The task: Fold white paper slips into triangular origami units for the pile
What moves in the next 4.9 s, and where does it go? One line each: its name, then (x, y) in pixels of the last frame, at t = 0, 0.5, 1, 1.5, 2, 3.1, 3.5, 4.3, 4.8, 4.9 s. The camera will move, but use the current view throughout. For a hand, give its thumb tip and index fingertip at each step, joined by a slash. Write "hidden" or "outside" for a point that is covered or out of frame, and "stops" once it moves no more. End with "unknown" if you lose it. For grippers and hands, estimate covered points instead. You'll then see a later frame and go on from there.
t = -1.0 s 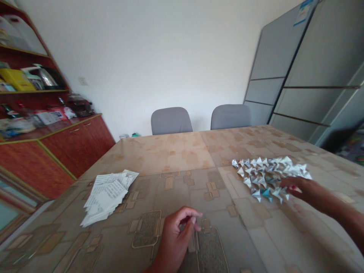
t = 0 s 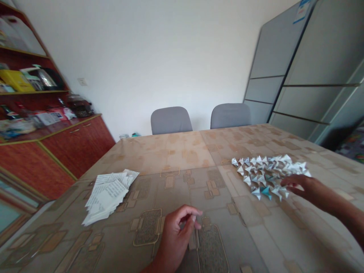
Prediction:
white printed paper slip: hidden hidden hidden hidden (114, 192) (105, 195) (103, 189) (199, 235) (199, 228) (199, 228)
left hand: (194, 214)/(201, 216) (195, 215)/(202, 217) (198, 216)/(205, 215) (130, 200)/(134, 185) (118, 202)/(119, 190) (106, 191)/(103, 201) (99, 187)/(107, 191) (192, 257)/(193, 251) (188, 255)/(191, 259) (195, 261)/(196, 263)

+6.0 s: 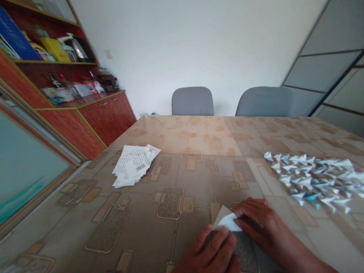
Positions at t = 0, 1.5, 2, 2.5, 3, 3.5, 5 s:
white printed paper slip: (227, 221) (228, 218) (227, 217) (228, 218) (229, 217) (224, 220) (230, 210)
left hand: (238, 269)/(236, 258) (232, 255)/(233, 237) (236, 255)/(233, 232) (235, 255)/(233, 232) (235, 259)/(229, 231) outside/(213, 233) (229, 220)/(222, 220)
right hand: (235, 218)/(238, 227) (241, 216)/(234, 203) (239, 221)/(234, 212) (245, 221)/(240, 212) (242, 231)/(247, 239) (234, 232)/(235, 237) (237, 215)/(239, 228)

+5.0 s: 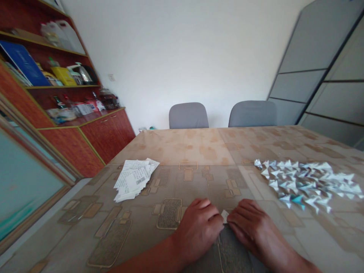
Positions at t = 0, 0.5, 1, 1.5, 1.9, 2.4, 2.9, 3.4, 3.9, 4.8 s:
white printed paper slip: (225, 217) (230, 229) (232, 236) (239, 214) (232, 218) (230, 213) (219, 201) (227, 214) (228, 219) (226, 231)
left hand: (225, 226)/(219, 228) (214, 225)/(220, 230) (216, 226)/(223, 233) (205, 207)/(208, 213) (223, 212)/(224, 214) (220, 217)/(222, 204) (210, 204)/(211, 194) (219, 221)/(219, 217) (222, 215)/(217, 222) (218, 236)/(218, 235)
right hand: (231, 220)/(234, 233) (247, 213)/(249, 222) (234, 221)/(241, 235) (246, 205)/(251, 218) (245, 226)/(239, 227) (235, 219)/(230, 199) (250, 207)/(244, 195) (238, 216)/(233, 204) (239, 223)/(231, 205) (234, 235)/(234, 241)

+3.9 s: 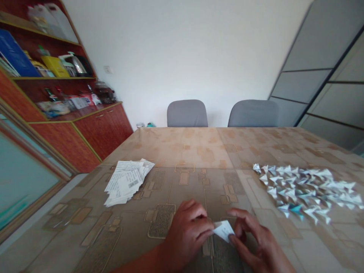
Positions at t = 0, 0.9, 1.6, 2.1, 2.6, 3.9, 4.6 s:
white printed paper slip: (224, 230) (221, 240) (215, 235) stops
left hand: (217, 226)/(211, 232) (212, 246)/(213, 244) (212, 248)/(207, 248) (209, 242)/(204, 243) (206, 238)/(202, 240) outside/(226, 272) outside/(228, 272)
right hand: (234, 233)/(228, 214) (229, 246)/(229, 251) (222, 237)/(228, 248) (225, 236)/(229, 243) (225, 238)/(229, 241) (223, 235)/(228, 241) (220, 232)/(224, 238)

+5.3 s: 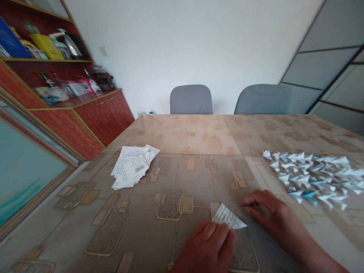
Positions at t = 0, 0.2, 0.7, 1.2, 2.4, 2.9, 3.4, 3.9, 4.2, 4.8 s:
white printed paper slip: (228, 218) (226, 216) (229, 218) (227, 217) (230, 222) (235, 224) (236, 226) (229, 209) (232, 218) (236, 218)
left hand: (239, 253)/(234, 235) (240, 251)/(233, 234) (237, 250)/(230, 233) (236, 259)/(223, 234) (220, 219)/(224, 224) (212, 217)/(220, 223) (227, 220)/(229, 225) (218, 202)/(215, 211) (223, 206)/(220, 220) (228, 219)/(228, 220)
right hand: (246, 207)/(243, 210) (240, 227)/(244, 237) (249, 234)/(259, 247) (238, 234)/(251, 246) (242, 217)/(239, 223) (244, 217)/(247, 227) (243, 218)/(243, 226) (256, 204)/(250, 199) (246, 219)/(237, 208) (245, 211)/(242, 220)

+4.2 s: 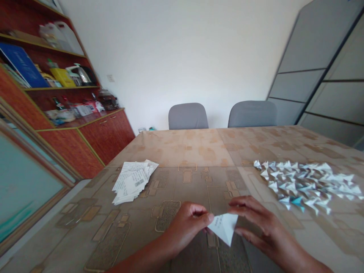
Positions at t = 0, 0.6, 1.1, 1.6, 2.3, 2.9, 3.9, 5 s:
white printed paper slip: (225, 226) (228, 226) (223, 232) (228, 231) (230, 244) (229, 238) (226, 232) (222, 232)
left hand: (215, 215)/(214, 230) (221, 226)/(222, 229) (215, 226)/(219, 229) (218, 230)/(217, 231) (224, 249)/(218, 253) (223, 245)/(218, 244) (221, 238)/(222, 232) (238, 270)/(233, 256)
right hand: (238, 227)/(229, 216) (236, 218)/(234, 227) (234, 222)/(229, 219) (234, 231)/(230, 235) (233, 244)/(234, 251) (238, 247)/(240, 253) (233, 227)/(235, 232) (231, 224)/(235, 230)

